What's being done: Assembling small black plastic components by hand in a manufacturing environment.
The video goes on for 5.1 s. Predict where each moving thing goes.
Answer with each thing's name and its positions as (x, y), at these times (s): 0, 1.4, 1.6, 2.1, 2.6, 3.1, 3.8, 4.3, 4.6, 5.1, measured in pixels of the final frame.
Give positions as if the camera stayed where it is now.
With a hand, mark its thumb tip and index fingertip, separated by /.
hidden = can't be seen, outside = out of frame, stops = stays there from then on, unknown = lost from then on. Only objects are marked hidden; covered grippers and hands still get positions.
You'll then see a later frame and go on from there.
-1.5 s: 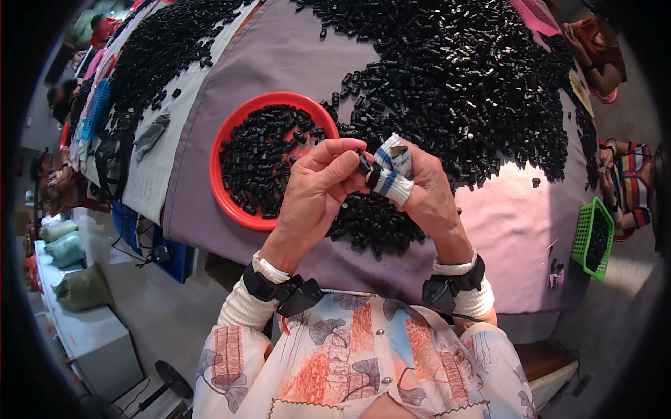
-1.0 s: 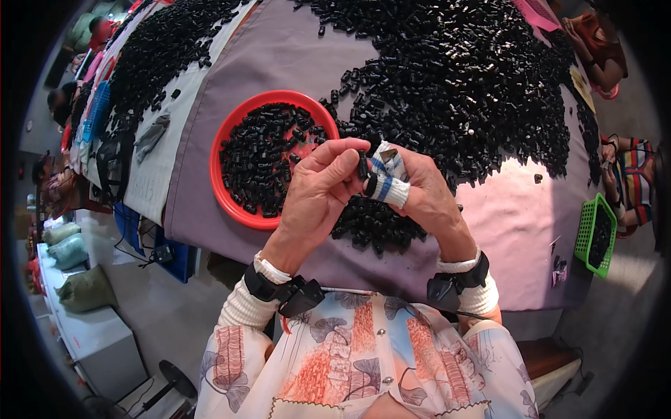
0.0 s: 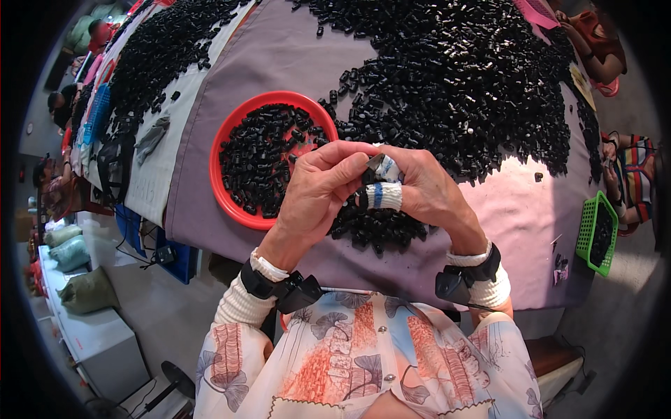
small black plastic component: (368, 176) (367, 178) (363, 170) (364, 173) (366, 178) (362, 163) (362, 174) (363, 176) (362, 176) (356, 168)
left hand: (358, 154)/(372, 146) (358, 153)/(371, 145) (349, 147)/(368, 140) (351, 150)/(368, 141) (357, 157)/(371, 148) (352, 158)/(364, 142) (348, 156)/(364, 147) (351, 156)/(365, 149) (351, 156)/(366, 149) (340, 152)/(357, 146)

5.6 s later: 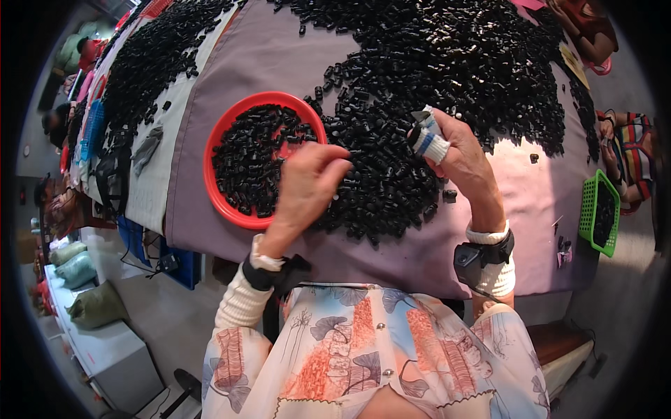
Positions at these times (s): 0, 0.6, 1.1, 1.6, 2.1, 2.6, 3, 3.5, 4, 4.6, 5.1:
small tape-wrapped blade: (421, 117) (425, 137) (422, 122) (387, 133) (386, 125) (393, 123) (377, 128) (366, 135) (366, 139) (369, 133) (364, 135)
small black plastic component: hidden hidden (364, 142) (352, 152) (357, 146) (351, 146) (349, 146) (355, 151) (357, 152) (352, 142) (353, 151)
left hand: (343, 163)/(342, 153) (387, 173)/(388, 162) (355, 136)/(360, 129) (329, 142)/(343, 128) (331, 136)/(345, 125) (331, 135)/(351, 122) (326, 131)/(349, 120) (335, 130)/(356, 121) (341, 130)/(358, 123) (332, 123)/(352, 115) (336, 130)/(354, 121)
right hand: (417, 139)/(408, 125) (415, 157)/(414, 145) (399, 151)/(404, 136) (370, 156)/(359, 116) (365, 155)/(363, 134) (360, 157)/(365, 137) (353, 172)/(367, 150) (351, 178)/(366, 153) (353, 172)/(360, 148) (353, 161)/(364, 154) (350, 173)/(360, 159)

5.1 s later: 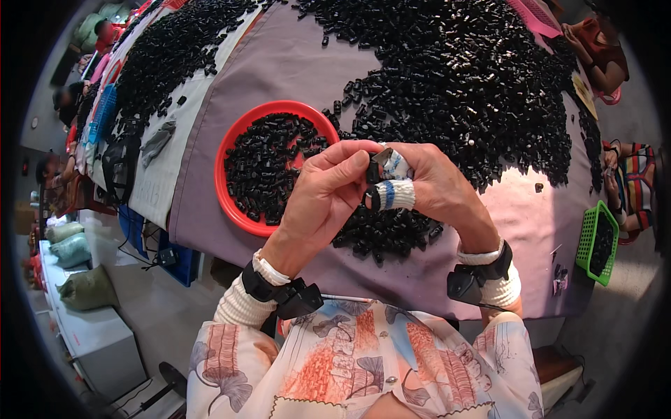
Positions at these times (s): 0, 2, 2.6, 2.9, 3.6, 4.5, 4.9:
left hand: (358, 150)/(375, 142) (362, 155)/(377, 149) (362, 154)/(376, 146) (357, 155)/(373, 144) (353, 159)/(367, 143) (343, 164)/(360, 143) (343, 161)/(361, 142)

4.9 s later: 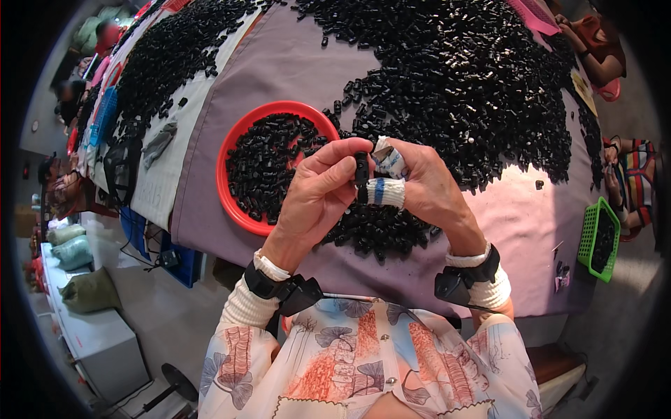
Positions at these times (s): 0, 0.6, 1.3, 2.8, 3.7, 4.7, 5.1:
small tape-wrapped blade: (384, 154) (396, 153) (446, 148) (394, 157) (388, 160) (386, 157) (381, 163)
small black plastic component: (362, 168) (332, 156) hidden hidden hidden hidden hidden
left hand: (344, 160)/(362, 141) (318, 147)/(331, 134) (381, 166)/(380, 151) (347, 156)/(364, 136) (356, 157)/(373, 140) (349, 163)/(364, 140) (355, 166)/(371, 142)
right hand: (364, 191)/(376, 173) (373, 183)/(381, 173) (426, 168)/(430, 170) (370, 188)/(379, 164) (371, 198)/(377, 174) (370, 192)/(381, 172) (367, 197)/(380, 177)

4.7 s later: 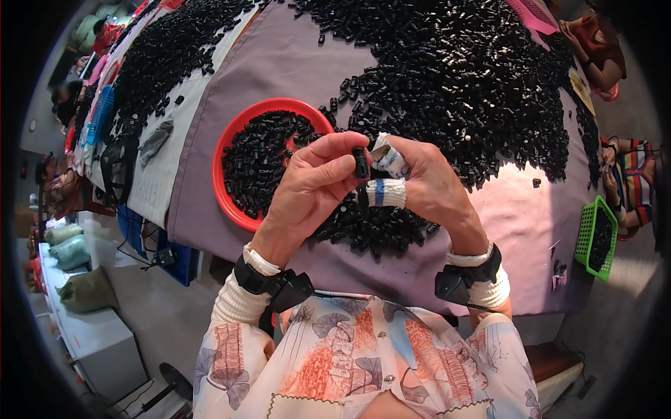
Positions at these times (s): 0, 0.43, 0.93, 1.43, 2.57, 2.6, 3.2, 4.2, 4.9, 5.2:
small tape-wrapped blade: (382, 153) (376, 159) (377, 159) (381, 163) (379, 161) (379, 160) (382, 148) (372, 158) (372, 162) (369, 165)
small black plastic component: (361, 164) (366, 169) (368, 173) (372, 177) (372, 174) (372, 174) (366, 158) (360, 171) (362, 175) (360, 177)
left hand: (345, 159)/(360, 136) (350, 161)/(366, 138) (353, 161)/(366, 140) (360, 164)/(373, 147) (359, 162)/(370, 142) (359, 161)/(370, 142) (359, 156)/(368, 141) (346, 153)/(363, 146) (352, 154)/(366, 146) (353, 154)/(367, 146)
right hand: (365, 188)/(377, 168) (363, 193)/(376, 173) (366, 195)/(380, 175) (369, 192)/(371, 174) (365, 194)/(371, 174) (365, 193)/(370, 174) (364, 181)/(376, 169) (359, 191)/(366, 176) stops

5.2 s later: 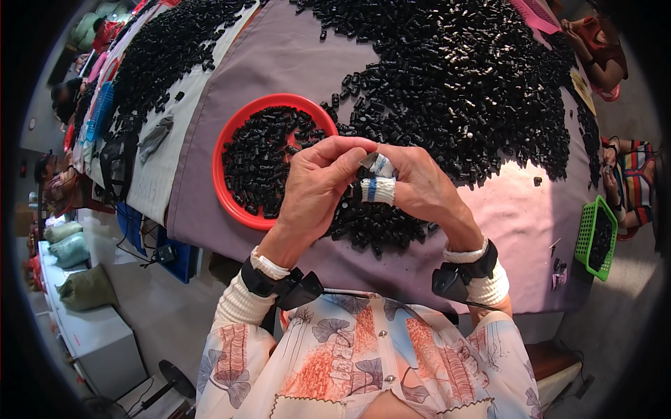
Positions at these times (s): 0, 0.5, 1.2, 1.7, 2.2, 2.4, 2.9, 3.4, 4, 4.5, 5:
small tape-wrapped blade: (371, 160) (447, 124) (463, 149) (450, 149) (403, 137) (387, 137) (375, 145) (376, 150) (380, 143) (384, 138) (380, 141)
small black plastic component: hidden hidden hidden hidden (380, 144) (368, 149) (363, 160) (367, 160) (364, 158) (363, 154) (358, 155)
left hand: (356, 149)/(370, 141) (308, 145)/(307, 131) (412, 201)/(422, 188) (395, 162)/(398, 151) (362, 129)/(378, 119) (348, 136)/(367, 124) (345, 142)/(363, 132) (354, 140)/(369, 130) (348, 141)/(365, 129) (351, 144)/(366, 129) (343, 150)/(359, 128)
right hand: (360, 186)/(365, 168) (426, 144)/(428, 149) (443, 163)/(451, 171) (434, 167)/(440, 173) (379, 172)/(392, 159) (364, 172)/(379, 157) (357, 181)/(370, 163) (362, 181)/(369, 164) (362, 182)/(376, 166) (364, 175)/(374, 159) (359, 178)/(373, 162)

